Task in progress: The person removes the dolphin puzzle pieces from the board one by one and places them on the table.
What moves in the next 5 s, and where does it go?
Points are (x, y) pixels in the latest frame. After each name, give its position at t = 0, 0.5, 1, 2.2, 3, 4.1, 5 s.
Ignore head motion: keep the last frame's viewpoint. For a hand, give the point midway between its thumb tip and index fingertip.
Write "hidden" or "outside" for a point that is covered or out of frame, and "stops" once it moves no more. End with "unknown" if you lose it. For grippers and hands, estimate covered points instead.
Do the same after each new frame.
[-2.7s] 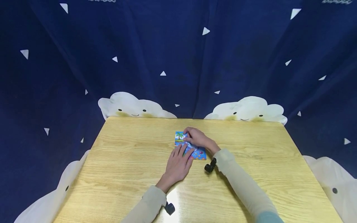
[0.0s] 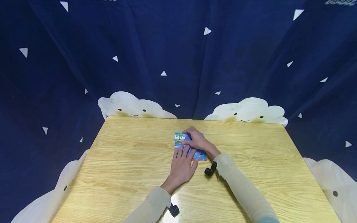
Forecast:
palm tree puzzle piece: (180, 137) (180, 137) (182, 137) (184, 137) (203, 133) (213, 131) (213, 131)
right hand: (184, 137) (184, 137) (184, 137) (189, 137) (206, 134) (217, 132) (217, 132)

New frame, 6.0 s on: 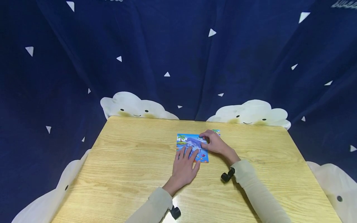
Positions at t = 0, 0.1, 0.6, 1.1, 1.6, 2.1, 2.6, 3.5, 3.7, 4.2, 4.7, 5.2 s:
dolphin head puzzle piece: (191, 140) (191, 140) (191, 140) (191, 140) (191, 139) (191, 139) (191, 140) (193, 140) (193, 140) (194, 140) (202, 139) (216, 136)
right hand: (201, 140) (199, 141) (195, 141) (195, 140) (195, 140) (194, 140) (194, 141) (196, 142) (196, 142) (198, 141) (205, 139) (218, 137)

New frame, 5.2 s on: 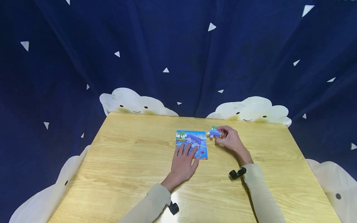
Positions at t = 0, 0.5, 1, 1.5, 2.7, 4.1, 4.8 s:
dolphin head puzzle piece: (215, 133) (226, 132) stops
right hand: (218, 134) (228, 132) (231, 131) (231, 132) (232, 130) (203, 137) (203, 137)

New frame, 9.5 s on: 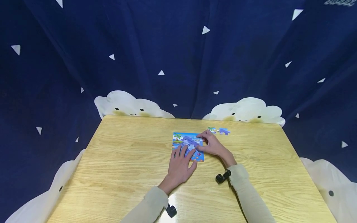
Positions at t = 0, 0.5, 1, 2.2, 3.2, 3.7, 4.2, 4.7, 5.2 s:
blue sky corner puzzle piece: (198, 141) (198, 141) (200, 142) (217, 137) (235, 132) stops
right hand: (198, 142) (196, 142) (198, 144) (218, 138) (237, 133) (237, 134) (237, 133) (236, 130) (231, 135)

